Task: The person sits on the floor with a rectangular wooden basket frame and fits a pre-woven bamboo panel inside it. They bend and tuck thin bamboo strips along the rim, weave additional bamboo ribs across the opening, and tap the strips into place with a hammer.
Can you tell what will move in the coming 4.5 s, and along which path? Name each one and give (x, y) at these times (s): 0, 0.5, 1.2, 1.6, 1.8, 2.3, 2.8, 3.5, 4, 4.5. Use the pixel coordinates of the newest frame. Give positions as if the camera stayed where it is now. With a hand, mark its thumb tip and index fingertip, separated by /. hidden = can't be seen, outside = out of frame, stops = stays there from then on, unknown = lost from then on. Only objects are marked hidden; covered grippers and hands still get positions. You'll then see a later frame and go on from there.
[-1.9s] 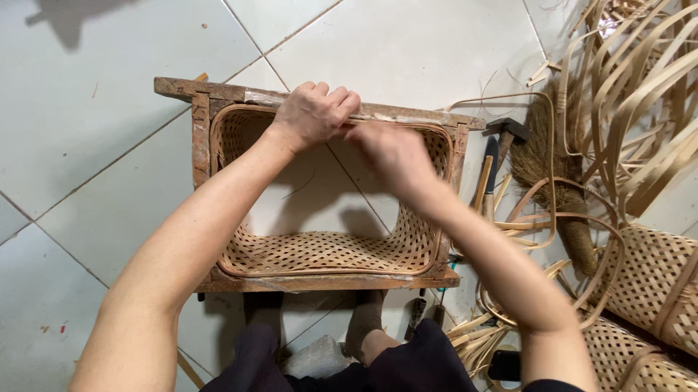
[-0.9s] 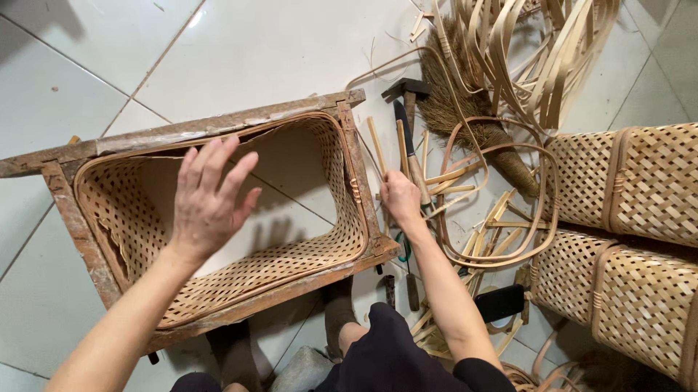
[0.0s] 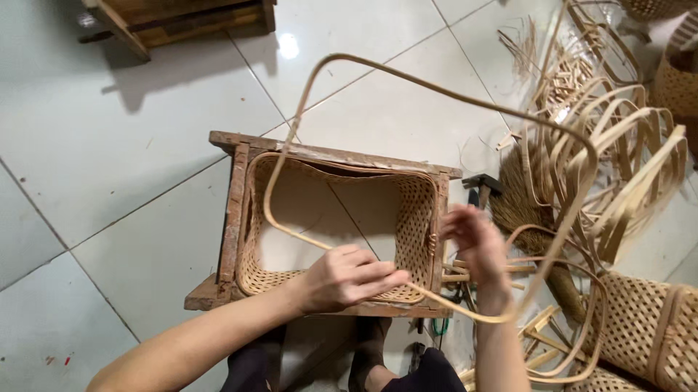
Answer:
thin rectangular bamboo hoop: (447, 93) (349, 176) (373, 186) (378, 188) (406, 190) (345, 183) (290, 188) (304, 277) (301, 267) (320, 283)
left hand: (386, 282)/(406, 276) (359, 292)/(365, 285) (340, 280)/(342, 276) (406, 262)/(419, 235) (347, 220)/(358, 204) (316, 202)/(325, 191) (329, 206)/(326, 211) (268, 277)/(261, 263) (268, 267)/(263, 263) (293, 293)/(316, 294)
right hand: (472, 203)/(450, 205) (411, 183)/(409, 181) (417, 195)/(424, 195) (429, 207)/(424, 189) (431, 209)/(423, 194) (413, 242)/(406, 213) (401, 250)/(400, 220) (328, 281)/(317, 277) (321, 260)/(323, 252) (338, 285)/(321, 286)

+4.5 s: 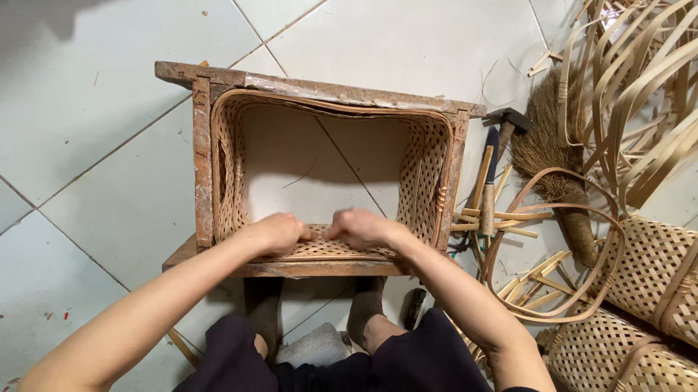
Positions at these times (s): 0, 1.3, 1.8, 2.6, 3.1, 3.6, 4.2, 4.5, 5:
thin rectangular bamboo hoop: (317, 231) (303, 123) (321, 127) (231, 173) stops
left hand: (291, 240)/(315, 240) (256, 173)/(247, 175) (318, 124)/(329, 107) (327, 110)/(327, 100) (329, 183)/(331, 170) (317, 266)/(319, 254) (305, 275)/(308, 263) (300, 275)/(310, 260) (306, 273)/(311, 260)
right hand: (337, 233)/(319, 234) (343, 115)/(327, 117) (335, 103)/(318, 103) (353, 112)/(357, 102) (342, 217)/(342, 205) (340, 267)/(331, 252) (329, 274)/(328, 260) stops

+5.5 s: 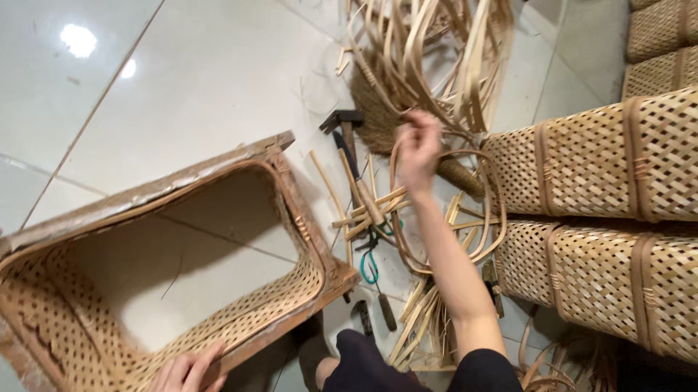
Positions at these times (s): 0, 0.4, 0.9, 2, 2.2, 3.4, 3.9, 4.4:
wide pale rectangular bamboo hoop: (474, 60) (472, 51) (461, 67) (87, 160) (70, 153) (95, 157) (110, 153) (111, 147)
left hand: (218, 371)/(219, 341) (210, 362)/(218, 337) (189, 327)/(168, 293) (149, 348)/(136, 338) (152, 351)/(135, 342) (174, 374)/(144, 351) (173, 378)/(143, 357) (178, 379)/(146, 360)
right hand: (407, 127)/(409, 114) (449, 113)/(461, 106) (406, 147)/(406, 146) (249, 311)/(202, 314) (228, 314)/(195, 310) (227, 316)/(207, 314) (295, 143)/(310, 142) (298, 146)/(306, 146)

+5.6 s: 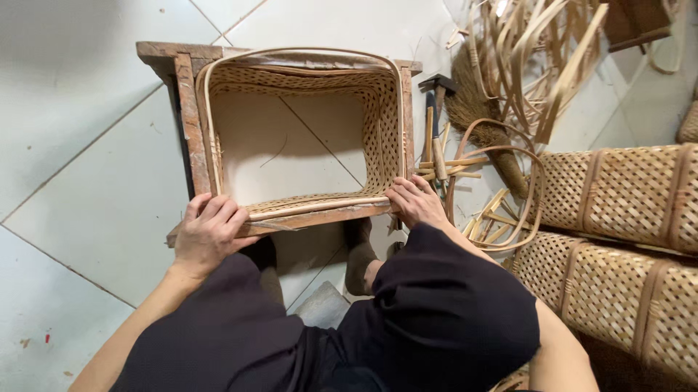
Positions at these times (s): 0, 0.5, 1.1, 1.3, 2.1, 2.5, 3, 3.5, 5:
wide pale rectangular bamboo hoop: (300, 49) (311, 47) (303, 76) (303, 83) (303, 123) (308, 131) (301, 118) stops
left hand: (255, 239)/(240, 214) (263, 235)/(250, 210) (256, 246)/(247, 230) (248, 251)/(243, 236) (208, 133)/(179, 126) (213, 134)/(178, 126) (253, 116)/(260, 84) (318, 126)/(327, 109) (316, 120)/(322, 114)
right hand: (395, 206)/(389, 190) (392, 210)/(399, 190) (325, 110)/(304, 93) (322, 87)/(313, 78) (319, 126)/(313, 118) (325, 134)/(319, 127) (315, 123)/(310, 116) (395, 155)/(401, 135) (380, 174)/(385, 152)

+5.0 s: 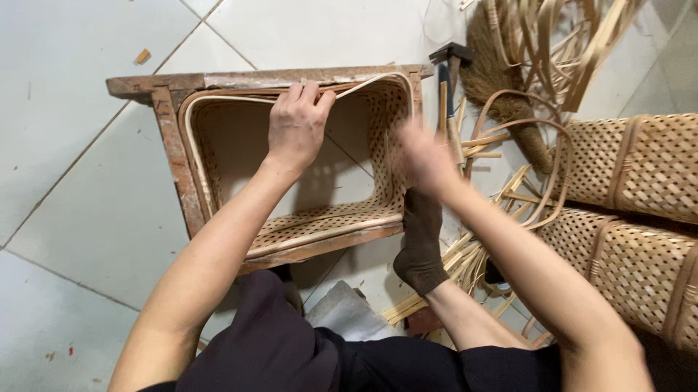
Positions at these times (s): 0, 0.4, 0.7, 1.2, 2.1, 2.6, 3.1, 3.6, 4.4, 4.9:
wide pale rectangular bamboo hoop: (303, 101) (301, 101) (300, 105) (301, 127) (299, 131) (301, 127) (306, 125) (316, 114) (310, 122) (313, 122)
left hand: (318, 106)/(324, 99) (315, 106)/(323, 101) (322, 103)/(324, 101) (328, 133)/(321, 136) (321, 133)/(316, 139) (326, 130)/(318, 132) (328, 129)/(317, 87) (333, 121)/(325, 74) (345, 122)/(314, 60) (338, 123)/(311, 72)
right hand: (392, 159)/(397, 135) (405, 131)/(421, 110) (414, 125)/(415, 115) (407, 122)/(410, 114) (398, 118)/(419, 105) (402, 115)/(397, 80) (401, 103)/(412, 92) (446, 213)/(434, 191) (300, 246)/(308, 234) (295, 238)/(303, 229)

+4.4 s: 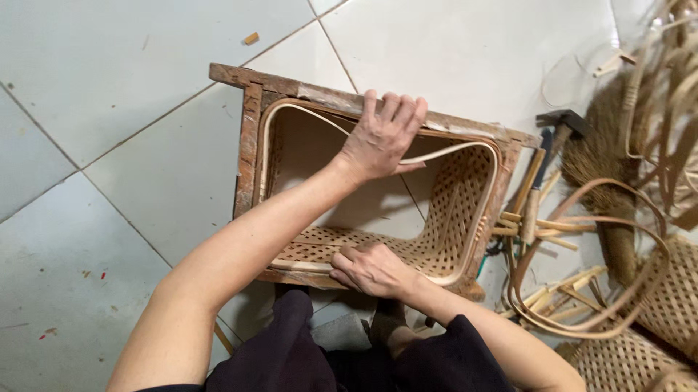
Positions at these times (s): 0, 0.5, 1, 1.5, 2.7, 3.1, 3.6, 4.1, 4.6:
wide pale rectangular bamboo hoop: (387, 156) (390, 155) (383, 151) (387, 141) (387, 139) (390, 129) (391, 130) stops
left hand: (423, 165)/(416, 96) (416, 163)/(408, 106) (421, 160)/(407, 111) (423, 155)/(404, 116) (382, 260)/(387, 254) (363, 280)/(380, 238) (363, 265)/(378, 243) (367, 264)/(376, 248) (365, 265)/(371, 252)
right hand: (332, 274)/(344, 265) (330, 264)/(340, 255) (326, 267)/(329, 253) (320, 266)/(323, 252) (451, 281)/(447, 277) (334, 197)/(336, 186) (272, 177)/(289, 181) (266, 177)/(280, 180) (265, 176)/(281, 179)

